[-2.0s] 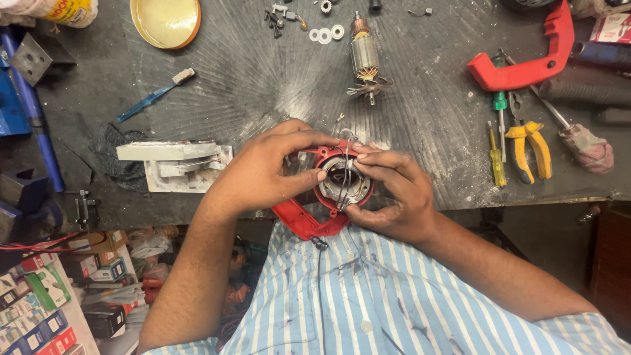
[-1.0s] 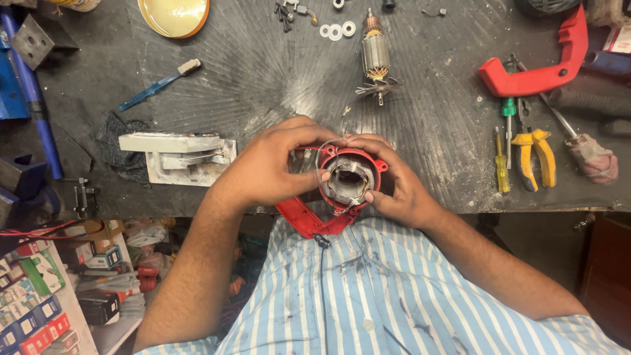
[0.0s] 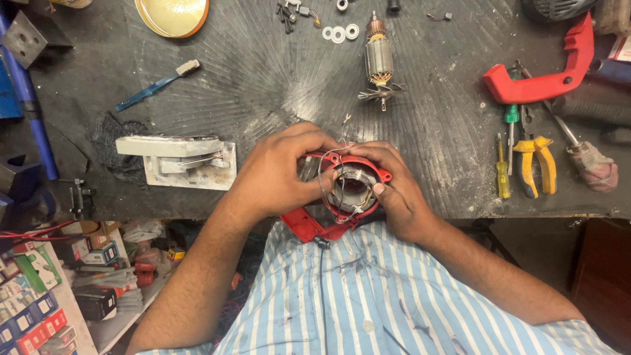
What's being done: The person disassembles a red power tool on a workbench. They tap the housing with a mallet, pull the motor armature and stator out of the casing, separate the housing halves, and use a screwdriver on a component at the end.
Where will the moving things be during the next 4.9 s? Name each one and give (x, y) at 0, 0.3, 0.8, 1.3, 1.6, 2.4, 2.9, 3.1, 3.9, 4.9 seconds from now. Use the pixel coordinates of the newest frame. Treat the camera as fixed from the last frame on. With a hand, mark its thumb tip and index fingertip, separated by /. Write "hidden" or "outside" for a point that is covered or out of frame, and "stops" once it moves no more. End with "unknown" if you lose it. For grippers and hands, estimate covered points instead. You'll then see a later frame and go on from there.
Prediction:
red motor housing with handle and stator: (337, 196) (333, 197) (334, 195) (335, 179) (347, 157) (440, 187) (400, 133) (397, 131) (389, 167) (507, 167)
left hand: (333, 177)/(337, 149) (323, 187)/(338, 149) (329, 182)/(336, 147) (305, 142)/(316, 118) (299, 167)/(310, 139) (290, 133)/(298, 118) (305, 149)/(303, 120) (334, 179)/(323, 136) (385, 108)/(387, 108) (313, 133)/(312, 118)
right hand: (375, 185)/(355, 152) (370, 194)/(352, 150) (370, 190)/(355, 147) (372, 206)/(362, 136) (372, 197)/(374, 126) (364, 240)/(444, 175) (343, 164)/(375, 138) (344, 169)/(358, 149) (398, 230)/(443, 218) (400, 221)/(448, 147)

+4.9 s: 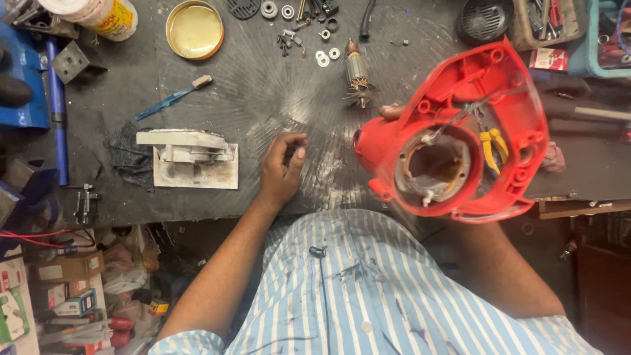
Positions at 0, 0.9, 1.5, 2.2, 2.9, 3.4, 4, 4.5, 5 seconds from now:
red motor housing with handle and stator: (456, 141) (447, 162) (394, 170) (360, 190) (350, 188) (406, 162) (490, 213) (473, 198) (459, 103)
red-faced mallet with black grip: (590, 111) (590, 111) (590, 111) (590, 111) (590, 111) (590, 111) (590, 111) (573, 86) (325, 155)
left hand: (302, 149)/(301, 138) (301, 149)/(303, 144) (298, 154)/(303, 145) (317, 192)/(322, 160) (322, 173)/(324, 147) (314, 148)/(342, 150) (500, 112)/(521, 96) (560, 101)/(544, 86) (345, 191)/(342, 181)
right hand: (381, 200)/(408, 126) (380, 193)/(412, 115) (360, 187)/(365, 128) (357, 187)/(377, 152) (358, 185)/(371, 160) (425, 151)/(392, 136) (516, 209)/(478, 186) (500, 192)/(469, 179) (478, 96)/(445, 87)

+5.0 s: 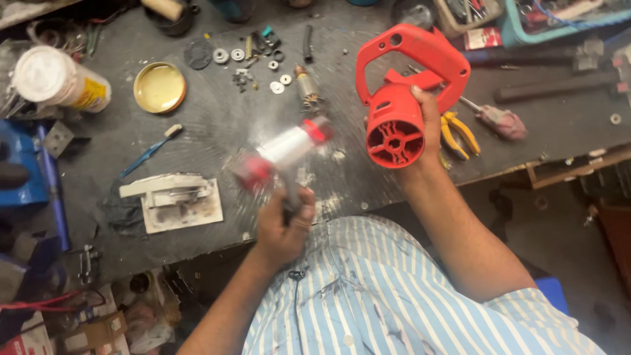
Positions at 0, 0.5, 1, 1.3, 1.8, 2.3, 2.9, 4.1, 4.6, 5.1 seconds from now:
red motor housing with handle and stator: (406, 99) (389, 82) (400, 82) (398, 82) (393, 85) (394, 83) (397, 72) (421, 62) (414, 49) (415, 70)
red-faced mallet with black grip: (286, 173) (337, 187) (275, 335) (256, 328) (333, 221) (334, 225) (319, 180) (310, 185) (340, 332) (345, 177)
left hand: (313, 202)/(312, 194) (323, 211)/(317, 205) (316, 290)/(293, 267) (309, 202)/(304, 200) (317, 207)/(314, 202) (330, 217)/(322, 211) (313, 201)/(303, 193) (315, 210)/(310, 201) (322, 262)/(316, 247) (323, 217)/(315, 211)
right hand: (419, 89)/(390, 88) (407, 71)/(376, 77) (421, 69)/(385, 74) (418, 73)/(384, 77) (415, 72)/(383, 75) (414, 71)/(380, 74) (417, 62)/(383, 64) (476, 43)/(377, 47) (445, 39)/(375, 46) (455, 60)/(378, 73)

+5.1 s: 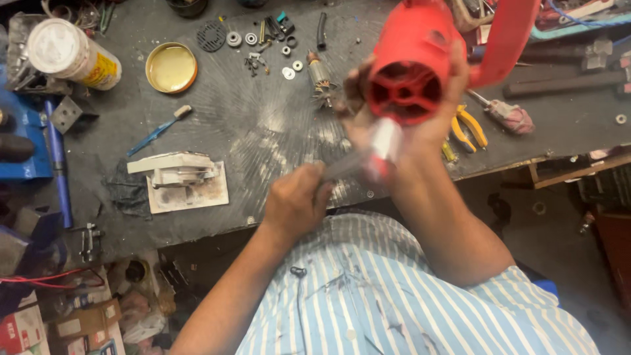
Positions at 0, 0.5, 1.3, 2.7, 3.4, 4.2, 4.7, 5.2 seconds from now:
red motor housing with handle and stator: (429, 54) (427, 47) (404, 44) (410, 53) (422, 54) (349, 200) (366, 197) (373, 193)
red-faced mallet with black grip: (353, 161) (304, 314) (296, 301) (341, 167) (300, 159) (291, 163) stops
left hand: (329, 201)/(321, 194) (320, 240)/(308, 228) (316, 205)/(312, 202) (328, 192)/(322, 182) (296, 184)/(291, 177) (281, 183)/(272, 170) stops
right hand: (469, 46)/(392, 56) (450, 54)/(380, 59) (424, 45)/(359, 67) (435, 57)/(367, 71) (438, 73)/(378, 77) (351, 177)/(368, 145) (337, 184)/(365, 139) (346, 177)/(370, 142)

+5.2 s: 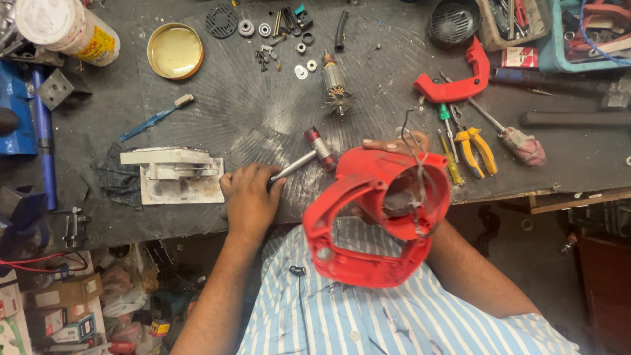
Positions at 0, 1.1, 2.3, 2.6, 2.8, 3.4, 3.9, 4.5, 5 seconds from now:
red motor housing with handle and stator: (379, 212) (344, 193) (332, 162) (336, 158) (330, 168) (328, 160) (317, 156) stops
red-faced mallet with black grip: (296, 165) (287, 166) (281, 168) (279, 167) (263, 158) (264, 140) stops
left hand: (284, 181)/(276, 169) (303, 191)/(308, 167) (285, 189)/(279, 165) (280, 180)/(273, 159) (272, 178)/(266, 161) (296, 182)/(296, 149) (281, 143)/(281, 123) (272, 93)/(269, 84) outside/(268, 1)
right hand: (351, 189)/(382, 158) (347, 212)/(373, 174) (338, 178)/(357, 154) (340, 173)/(373, 147) (334, 177)/(368, 155) (334, 180)/(360, 156) (381, 170)/(393, 143) (380, 136)/(387, 116) (369, 139)/(373, 129)

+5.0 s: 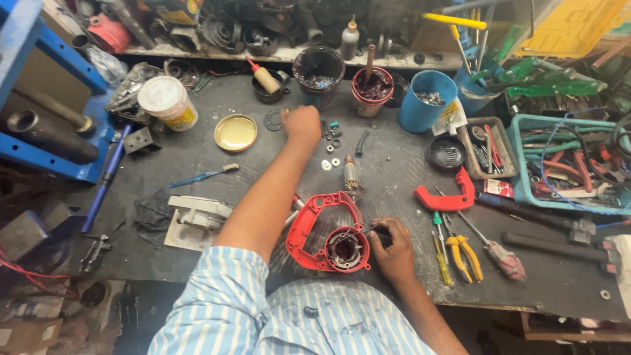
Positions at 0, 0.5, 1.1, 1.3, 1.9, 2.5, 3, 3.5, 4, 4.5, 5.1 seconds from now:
long brass-coloured screws: hidden hidden hidden hidden (337, 184) (306, 228) (281, 272) (255, 254) (258, 263) (281, 255) (315, 243)
left hand: (308, 115)/(311, 117) (316, 115)/(318, 117) (314, 114)/(314, 109) (322, 125)/(313, 117) (341, 189)/(336, 185) (314, 238)/(322, 232) (303, 277)/(308, 273) (276, 252)/(277, 253) (278, 266)/(278, 268) (249, 246)/(240, 260) (321, 253)/(323, 242)
right hand: (373, 233)/(377, 225) (372, 235)/(375, 229) (373, 235)/(376, 229) (373, 235)/(377, 228) (384, 234)/(387, 228) (364, 257)/(361, 246) (328, 288)/(332, 242) (334, 283)/(336, 258) (334, 282)/(337, 257) (334, 283)/(337, 265) (357, 263)/(361, 250)

